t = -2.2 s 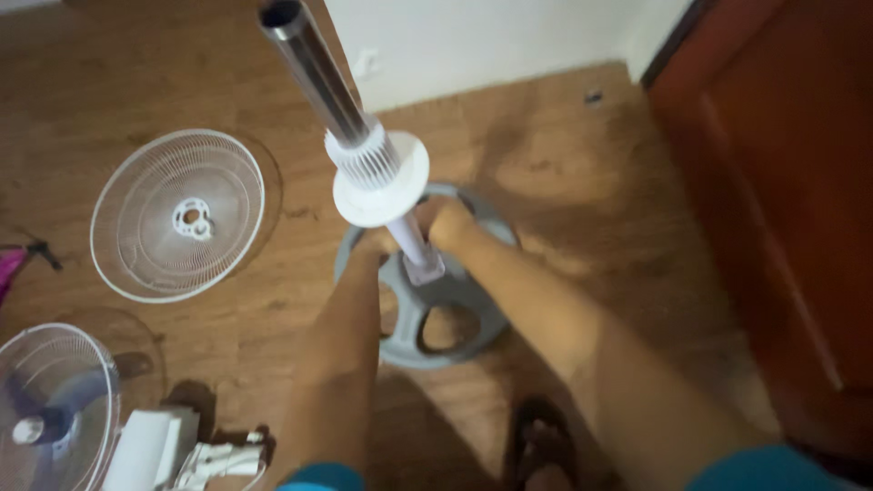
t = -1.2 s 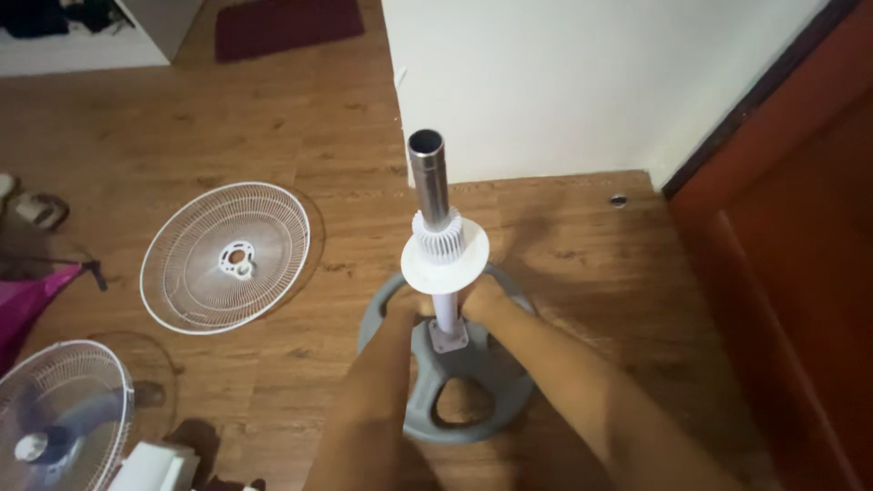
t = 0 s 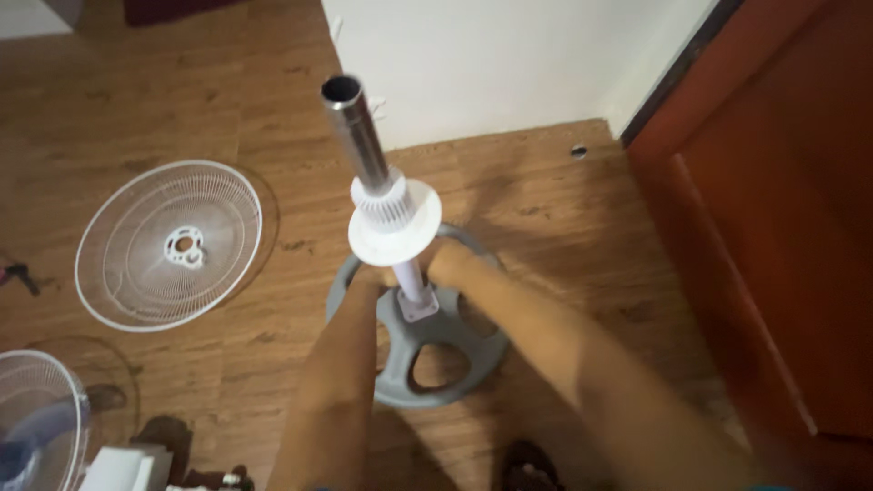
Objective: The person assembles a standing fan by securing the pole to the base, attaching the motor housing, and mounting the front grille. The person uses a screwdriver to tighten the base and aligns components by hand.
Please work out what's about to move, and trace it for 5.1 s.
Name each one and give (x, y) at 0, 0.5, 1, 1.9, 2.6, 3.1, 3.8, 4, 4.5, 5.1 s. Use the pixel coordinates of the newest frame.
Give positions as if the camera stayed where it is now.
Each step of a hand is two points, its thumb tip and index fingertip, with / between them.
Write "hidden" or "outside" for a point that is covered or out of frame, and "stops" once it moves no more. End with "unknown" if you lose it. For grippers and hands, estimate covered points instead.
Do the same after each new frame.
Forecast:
left hand: (421, 259)/(416, 233) (424, 266)/(420, 241) (425, 282)/(424, 253) (425, 278)/(420, 244) (402, 276)/(403, 260) (391, 347)/(375, 320) (393, 347)/(383, 328) (394, 347)/(383, 328) (391, 342)/(384, 328) (385, 339)/(379, 329)
right hand: (405, 277)/(407, 267) (393, 280)/(393, 270) (404, 268)/(408, 268) (398, 274)/(402, 251) (432, 262)/(406, 259) (431, 270)/(423, 267) (427, 275)/(412, 273) (424, 279)/(411, 273) (416, 277)/(414, 266) (407, 282)/(400, 274)

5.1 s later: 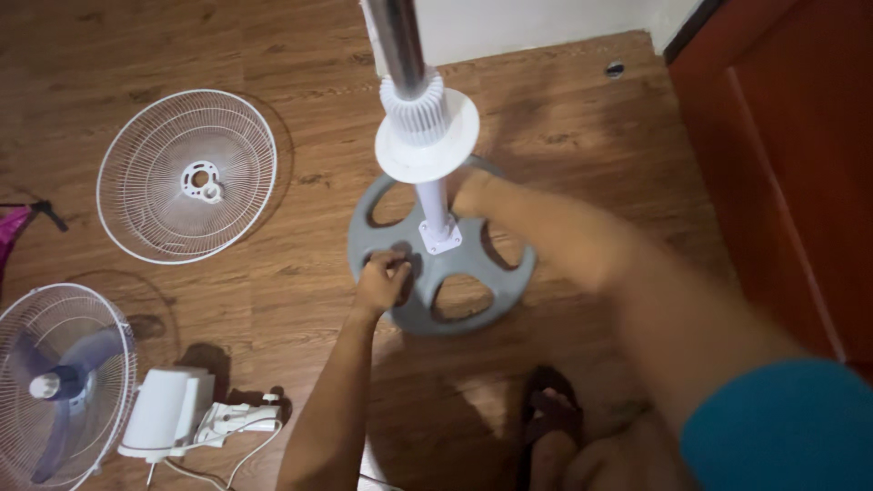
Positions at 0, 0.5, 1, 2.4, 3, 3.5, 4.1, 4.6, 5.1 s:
black-handled screwdriver: hidden hidden (474, 228) hidden hidden (410, 211) hidden hidden hidden
left hand: (408, 266)/(401, 256) (410, 281)/(405, 271) (421, 284)/(416, 274) (428, 283)/(422, 276) (427, 284)/(421, 273) (412, 221)/(416, 208) (429, 255)/(418, 235) (435, 279)/(404, 227) (429, 281)/(408, 231)
right hand: (432, 209)/(423, 200) (431, 212)/(421, 201) (479, 232)/(479, 227) (475, 220)/(476, 208) (438, 202)/(436, 197) (435, 216)/(430, 198) (478, 198)/(475, 196) (415, 216)/(418, 212) (428, 196)/(431, 195)

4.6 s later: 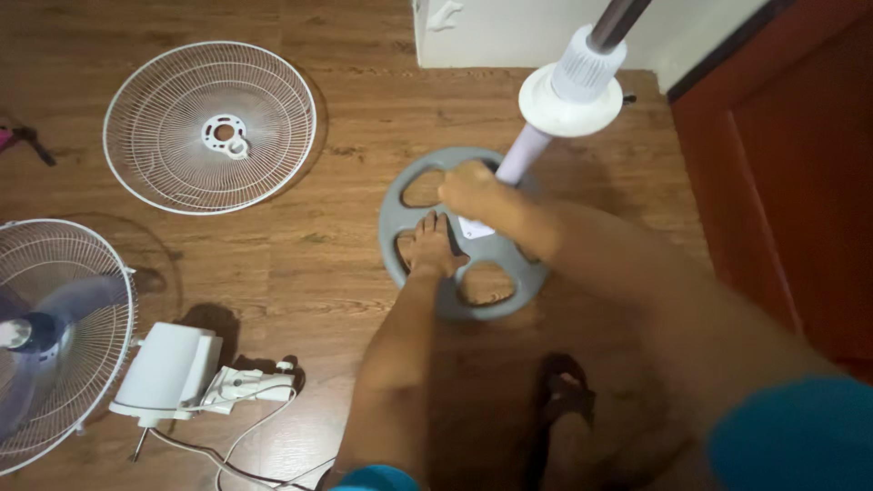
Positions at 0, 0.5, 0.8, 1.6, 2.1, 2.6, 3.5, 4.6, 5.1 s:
left hand: (467, 265)/(440, 213) (459, 267)/(441, 218) (460, 260)/(443, 217) (458, 245)/(436, 205) (460, 255)/(436, 203) (459, 258)/(435, 207) (461, 257)/(436, 210) (469, 234)/(472, 222) (468, 237)/(473, 220)
right hand: (461, 201)/(462, 198) (464, 186)/(464, 187) (469, 192)/(470, 191) (466, 208)/(469, 207) (470, 214)/(472, 211) (496, 228)/(495, 225) (502, 229)/(496, 228) (486, 230)/(490, 228) (483, 242)/(475, 235)

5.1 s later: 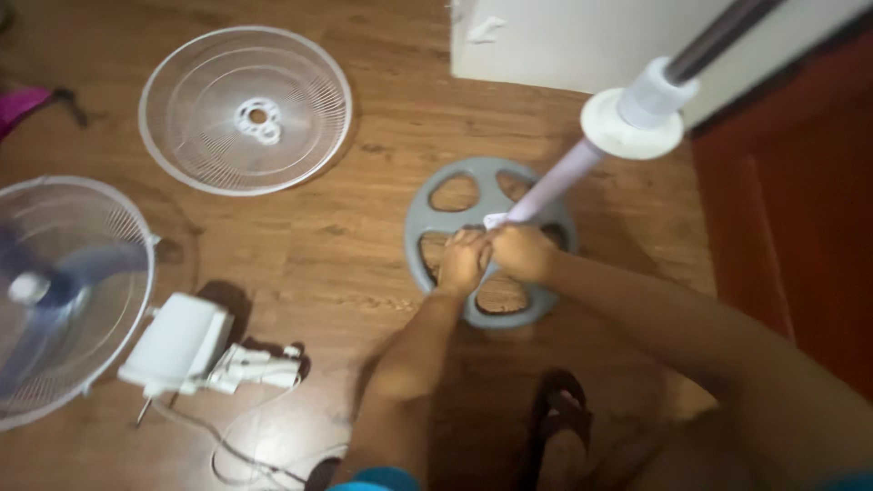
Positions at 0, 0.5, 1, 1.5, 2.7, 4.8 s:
black-handled screwdriver: hidden (397, 283) (350, 288) (402, 303) stops
white round base cover: (630, 127) (630, 127) (630, 127) (631, 139) (506, 229) (581, 247)
white ribbed locking nut: (656, 94) (656, 94) (656, 94) (656, 94) (656, 94) (635, 110)
left hand: (488, 248)/(496, 231) (385, 261)/(396, 272) (361, 287)/(335, 282) (582, 121)/(583, 140) (504, 248)/(492, 213) unknown
right hand: (503, 254)/(495, 247) (406, 283)/(399, 275) (522, 300)/(514, 292) (659, 124)/(637, 128) (518, 235)/(515, 220) (622, 141)/(647, 83)

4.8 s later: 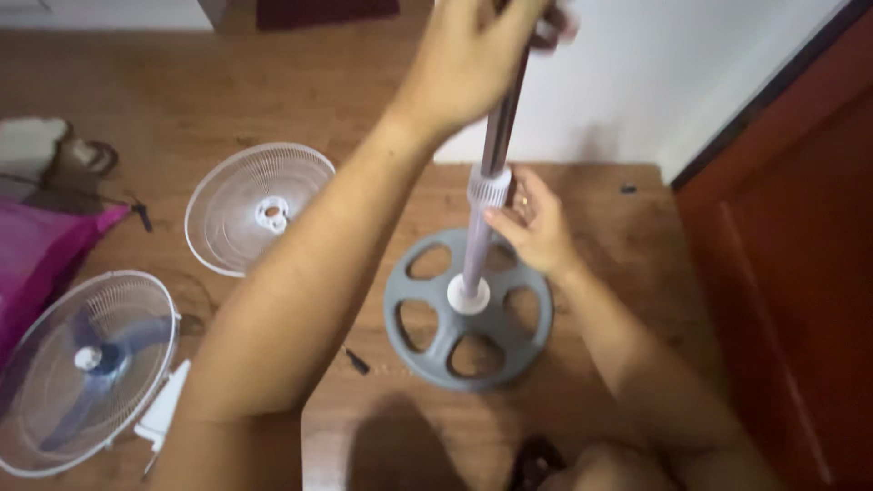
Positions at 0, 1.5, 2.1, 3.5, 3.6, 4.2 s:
chrome extension pole: hidden (528, 22) (532, 26) (518, 48) (525, 49) (517, 41)
right hand: (488, 210)/(498, 166) (512, 211)/(530, 162) (481, 217)/(498, 165) (474, 215)/(465, 181) (466, 210)/(464, 191) (456, 198)/(465, 180)

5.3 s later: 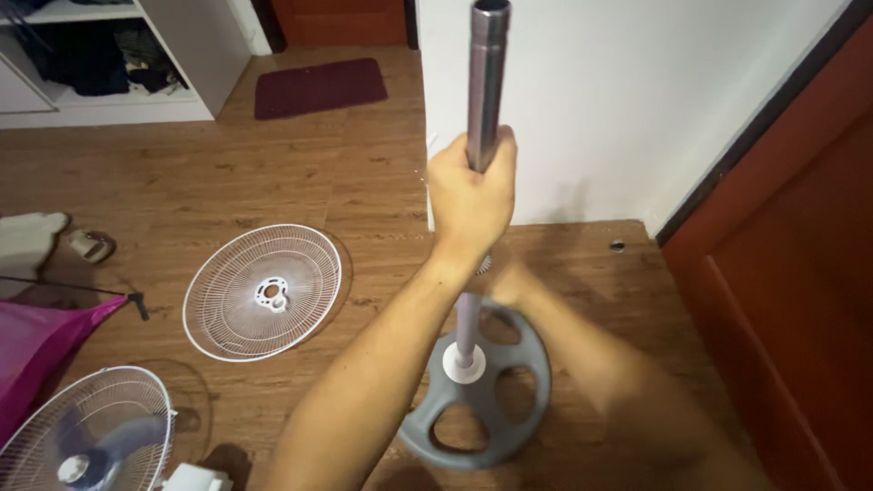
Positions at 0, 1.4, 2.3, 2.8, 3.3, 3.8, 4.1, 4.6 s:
chrome extension pole: (483, 123) (459, 117) (487, 195) (487, 195) hidden hidden hidden hidden
white ribbed locking nut: (482, 265) (459, 243) (483, 238) (458, 260) hidden hidden hidden hidden
white fan motor housing with cord: (196, 480) (196, 480) (196, 480) (196, 480) outside outside outside outside
left hand: (508, 136)/(497, 178) (483, 113)/(475, 152) (241, 312)/(227, 314) (163, 485)/outside outside outside outside outside
right hand: (447, 285)/(448, 253) (426, 247)/(438, 233) (455, 240)/(466, 229) (434, 259)/(458, 238) outside outside outside outside

